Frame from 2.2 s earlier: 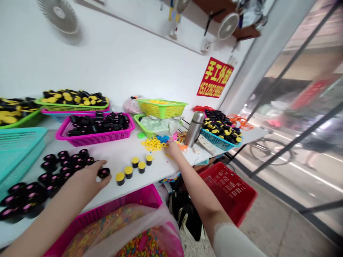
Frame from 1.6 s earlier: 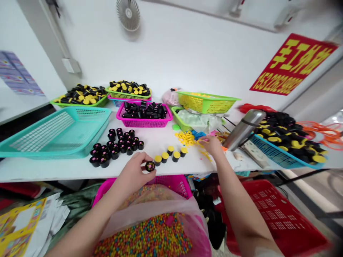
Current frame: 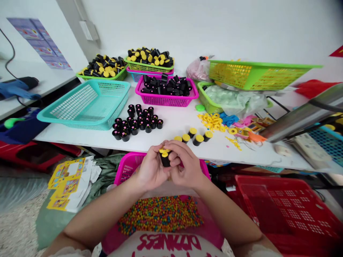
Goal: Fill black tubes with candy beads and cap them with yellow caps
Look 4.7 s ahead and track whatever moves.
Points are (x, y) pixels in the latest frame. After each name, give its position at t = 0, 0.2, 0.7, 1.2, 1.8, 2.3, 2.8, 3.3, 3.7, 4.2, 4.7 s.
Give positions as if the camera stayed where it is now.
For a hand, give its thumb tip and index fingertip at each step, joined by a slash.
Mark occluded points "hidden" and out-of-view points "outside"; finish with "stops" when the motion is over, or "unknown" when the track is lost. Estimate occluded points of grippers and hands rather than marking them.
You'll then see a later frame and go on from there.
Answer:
black tube: (166, 161) (166, 161) (169, 157) (166, 146) (173, 141) stops
yellow cap: (164, 153) (165, 152) (171, 159) (167, 142) (173, 136) stops
black tube: (160, 124) (160, 124) (160, 124) (160, 124) (161, 123) (183, 142) (171, 164) (168, 168) (171, 165) (174, 166) (172, 159)
yellow cap: hidden hidden hidden (243, 127) (244, 120) (218, 135) (170, 163) (165, 166) (170, 160) (182, 170) (180, 159)
left hand: (164, 141)/(167, 150) (161, 142)/(167, 145) (171, 164)/(170, 157) (169, 146)/(164, 134) (160, 126)/(160, 119) (186, 149)/(178, 139) (169, 161)/(171, 161) (167, 151)/(167, 147) (168, 146)/(172, 149) (176, 174)/(178, 157) (180, 165)/(177, 160)
right hand: (172, 164)/(164, 148) (170, 164)/(165, 149) (170, 160)/(163, 155) (231, 128)/(230, 124) (236, 126)/(238, 120) (202, 136)/(196, 129) (184, 170)/(177, 167) (176, 170)/(170, 159) (172, 173)/(172, 153) (177, 169)/(168, 159) (177, 162)/(174, 149)

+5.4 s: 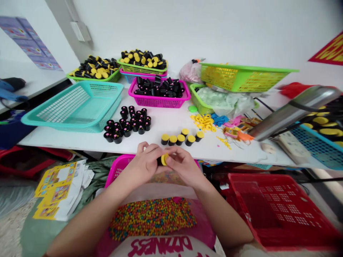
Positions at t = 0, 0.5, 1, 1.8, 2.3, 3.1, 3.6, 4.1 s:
black tube: (160, 161) (171, 156) (158, 143) stops
yellow cap: (165, 159) (175, 156) (158, 139) stops
black tube: hidden hidden hidden hidden (154, 159) (161, 179) (164, 171) (174, 161)
yellow cap: hidden hidden hidden (194, 129) (159, 158) (161, 169) (162, 160) (174, 152)
left hand: (167, 164)/(167, 155) (167, 161)/(166, 149) (162, 143)/(153, 126) (143, 134)/(139, 130) (160, 162)/(162, 149) (157, 161)/(161, 158) (157, 154)/(156, 154) (158, 147)/(160, 141)
right hand: (165, 159)/(163, 153) (174, 154)/(167, 146) unknown

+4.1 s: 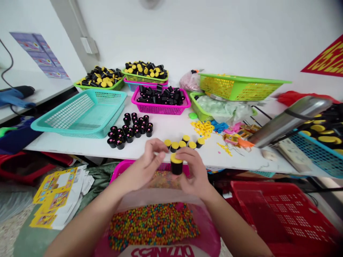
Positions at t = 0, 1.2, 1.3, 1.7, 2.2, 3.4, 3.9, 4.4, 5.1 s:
black tube: (176, 167) (183, 151) stops
yellow cap: (176, 158) (185, 147) stops
black tube: hidden hidden hidden (156, 144) (165, 158) (162, 191) (162, 176) (165, 166) (155, 147)
yellow cap: hidden hidden hidden (208, 128) (169, 155) (162, 180) (163, 175) (166, 165) (155, 145)
left hand: (161, 153)/(163, 148) (151, 133)/(147, 127) (151, 133)/(147, 127) (159, 149)/(158, 141) (173, 161)/(167, 149) (160, 167)/(162, 161) (166, 184)/(169, 177) (165, 167)/(168, 162) (156, 130)/(154, 120)
right hand: (175, 171)/(175, 158) (210, 138)/(205, 135) (210, 137)/(205, 135) (211, 132)/(208, 128) (183, 160)/(172, 159) (171, 187)/(166, 180) (169, 186)/(170, 168) (168, 169)/(160, 154) (199, 130)/(199, 129)

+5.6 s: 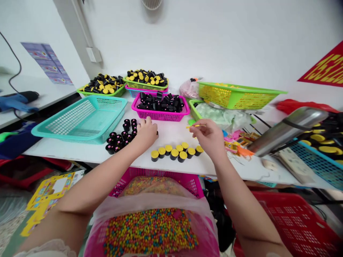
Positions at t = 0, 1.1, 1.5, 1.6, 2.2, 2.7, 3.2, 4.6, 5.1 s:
black tube: (156, 133) (157, 168) (157, 175) (158, 180) (161, 180) (130, 164) (153, 158) stops
yellow cap: (193, 126) (160, 164) (159, 168) (160, 175) (165, 181) (130, 161) (153, 154) stops
black tube: hidden hidden hidden hidden hidden hidden hidden (147, 176) (148, 193)
yellow cap: hidden hidden hidden hidden hidden hidden (201, 130) (152, 174) (149, 183)
left hand: (156, 134)/(154, 129) (155, 163)/(155, 157) (154, 161)/(158, 154) (155, 161)/(159, 155) (165, 189)/(170, 175) (136, 164)/(129, 146) (137, 152)/(130, 141) (152, 178)/(148, 173) (151, 169)/(155, 168)
right hand: (191, 128)/(192, 126) (168, 173)/(164, 170) (160, 181)/(153, 175) (163, 178)/(154, 174) (171, 190)/(157, 166) (194, 146)/(192, 136) (199, 132)/(200, 129) (159, 174)/(158, 169) (154, 195)/(148, 175)

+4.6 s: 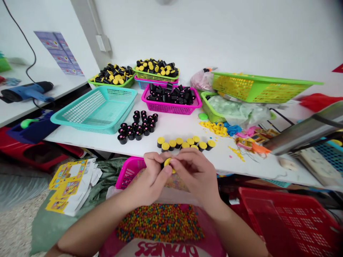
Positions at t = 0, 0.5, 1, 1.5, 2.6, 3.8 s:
black tube: (164, 166) (165, 183) (168, 183) (167, 170) (155, 149) (155, 149)
yellow cap: (169, 164) (166, 173) (164, 175) (168, 169) (155, 145) (155, 145)
black tube: (123, 138) (123, 138) (123, 138) (123, 138) (121, 139) (165, 177)
yellow cap: hidden hidden hidden hidden (215, 117) (167, 170)
left hand: (167, 168)/(162, 164) (167, 160)/(169, 160) (168, 161)/(169, 169) (169, 178)/(168, 172) (125, 140)/(112, 131) (163, 160)/(164, 158)
right hand: (174, 165)/(174, 160) (169, 185)/(165, 166) (174, 186)/(168, 167) (169, 173)/(163, 162) (217, 119)/(212, 117) (169, 181)/(165, 164)

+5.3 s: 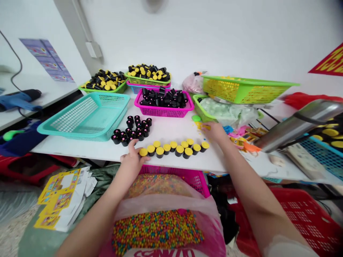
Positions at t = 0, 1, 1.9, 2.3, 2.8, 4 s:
black tube: (143, 156) (152, 153) stops
yellow cap: (143, 152) (152, 149) stops
black tube: hidden (146, 145) (152, 175) (154, 184) (158, 181) (146, 153)
yellow cap: (200, 126) (187, 123) (155, 172) (154, 175) (159, 179) (146, 148)
left hand: (147, 155)/(139, 141) (150, 149)/(147, 141) (156, 174)/(154, 168) (153, 165)/(155, 154) (159, 189)/(164, 173) (137, 149)/(133, 134)
right hand: (202, 127)/(202, 125) (191, 123)/(186, 121) (161, 171)/(159, 169) (166, 183)/(156, 172) (167, 184)/(163, 169) (213, 123)/(211, 126)

